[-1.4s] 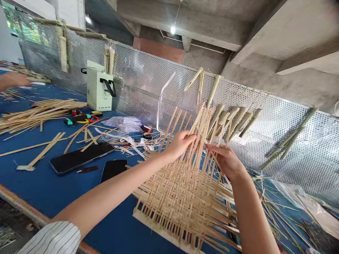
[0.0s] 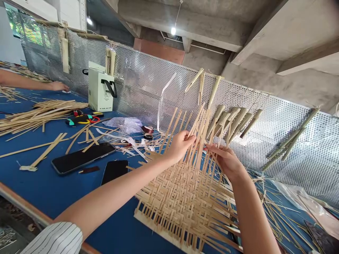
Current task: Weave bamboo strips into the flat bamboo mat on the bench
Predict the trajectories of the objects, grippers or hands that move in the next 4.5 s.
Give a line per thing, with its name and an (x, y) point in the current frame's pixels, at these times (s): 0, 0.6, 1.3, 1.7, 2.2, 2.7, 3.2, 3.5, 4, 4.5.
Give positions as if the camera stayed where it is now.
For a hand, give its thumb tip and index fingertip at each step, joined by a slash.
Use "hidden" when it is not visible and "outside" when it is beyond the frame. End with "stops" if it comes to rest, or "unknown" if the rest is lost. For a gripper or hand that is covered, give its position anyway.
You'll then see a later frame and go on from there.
left hand: (197, 137)/(190, 143) (197, 137)/(193, 141) (202, 142)/(199, 137) (202, 142)/(199, 138) (201, 140)/(198, 139) (201, 141)/(197, 138) (201, 141)/(195, 135) (202, 141)/(195, 134) (201, 141)/(194, 138) (201, 141)/(195, 133)

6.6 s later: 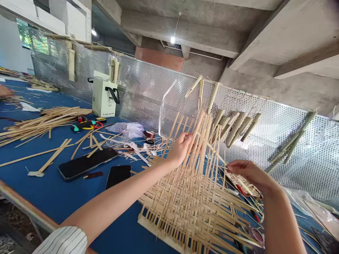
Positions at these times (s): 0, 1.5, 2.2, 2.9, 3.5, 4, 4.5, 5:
thin bamboo weaving strip: (225, 163) (220, 154) (218, 150) (218, 150) (218, 150) (218, 150) (217, 149) (216, 148)
left hand: (192, 136)/(193, 137) (193, 137)/(195, 131) (192, 138)/(193, 132) (195, 138)/(192, 130) (195, 138)/(195, 137) (194, 138)/(194, 137) (194, 138)/(194, 135) (194, 137)/(190, 127)
right hand: (229, 170)/(227, 167) (230, 165)/(227, 162) (231, 162)/(229, 161) (232, 162)/(230, 161) (231, 162)/(229, 160) (231, 162)/(229, 161) (234, 164)/(234, 167) (235, 163)/(233, 165)

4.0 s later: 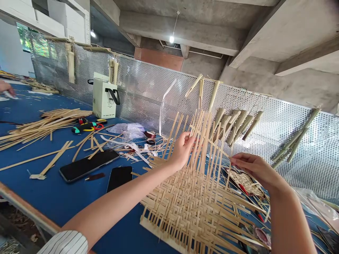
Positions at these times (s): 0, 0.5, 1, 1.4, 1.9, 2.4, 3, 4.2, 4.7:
left hand: (195, 138)/(195, 136) (195, 137)/(194, 135) (194, 137)/(191, 127) (195, 135)/(193, 133) (192, 133)/(192, 133) (187, 135)/(187, 128) (186, 134)/(189, 133) (191, 146)/(188, 139) (191, 145)/(189, 140)
right hand: (233, 161)/(231, 160) (236, 163)/(236, 166) (237, 163)/(235, 164) (236, 162)/(235, 164) (235, 163)/(232, 163) (234, 162)/(233, 166) stops

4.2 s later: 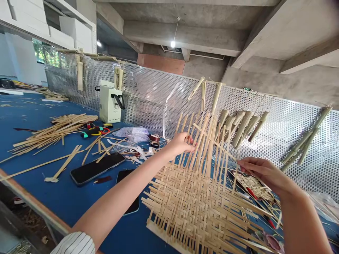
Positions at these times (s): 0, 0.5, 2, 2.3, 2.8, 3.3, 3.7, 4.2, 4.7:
thin bamboo weaving strip: (221, 148) (222, 149) (218, 146) (214, 144) (213, 143) stops
left hand: (196, 149)/(192, 142) (196, 148)/(193, 142) (194, 144)/(192, 141) (195, 145)/(194, 143) (187, 133)/(189, 131) (188, 136)/(187, 132) (188, 133)/(188, 134) (187, 133)/(186, 134) (184, 135)/(186, 135)
right hand: (241, 165)/(238, 167) (241, 165)/(239, 169) (250, 169)/(247, 168) (249, 166)/(246, 163) (240, 165)/(238, 162) stops

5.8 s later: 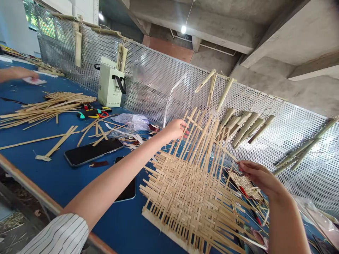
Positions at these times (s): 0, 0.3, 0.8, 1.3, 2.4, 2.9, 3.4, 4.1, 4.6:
thin bamboo weaving strip: (214, 140) (214, 140) (214, 140) (214, 140) (214, 140) (214, 140) (214, 139) (210, 140) (205, 137)
left hand: (183, 134)/(189, 129) (183, 135)/(188, 129) (186, 137)/(187, 132) (186, 138)/(187, 132) (190, 129)/(189, 131) (190, 128)/(189, 131) (190, 129)/(189, 129) (181, 130)/(183, 123) (180, 120)/(182, 117)
right hand: (240, 167)/(238, 163) (241, 167)/(238, 163) (240, 167)/(238, 164) (241, 167)/(237, 164) (241, 166)/(238, 163) (241, 166)/(238, 164) (241, 166)/(239, 162) (244, 164)/(240, 162) (230, 162)/(227, 160)

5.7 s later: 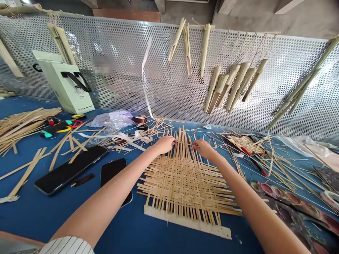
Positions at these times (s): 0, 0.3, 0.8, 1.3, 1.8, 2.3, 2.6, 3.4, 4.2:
thin bamboo weaving strip: (184, 143) (184, 145) (185, 149) (186, 151) stops
left hand: (175, 143)/(177, 143) (173, 143)/(176, 145) (170, 147)/(174, 148) (175, 146)/(176, 149) (184, 163)/(179, 148) (183, 163)/(179, 148) (183, 163)/(180, 150) stops
right hand: (194, 146)/(192, 146) (198, 147)/(193, 148) (197, 149)/(195, 151) (193, 153)/(195, 151) (190, 157)/(191, 151) stops

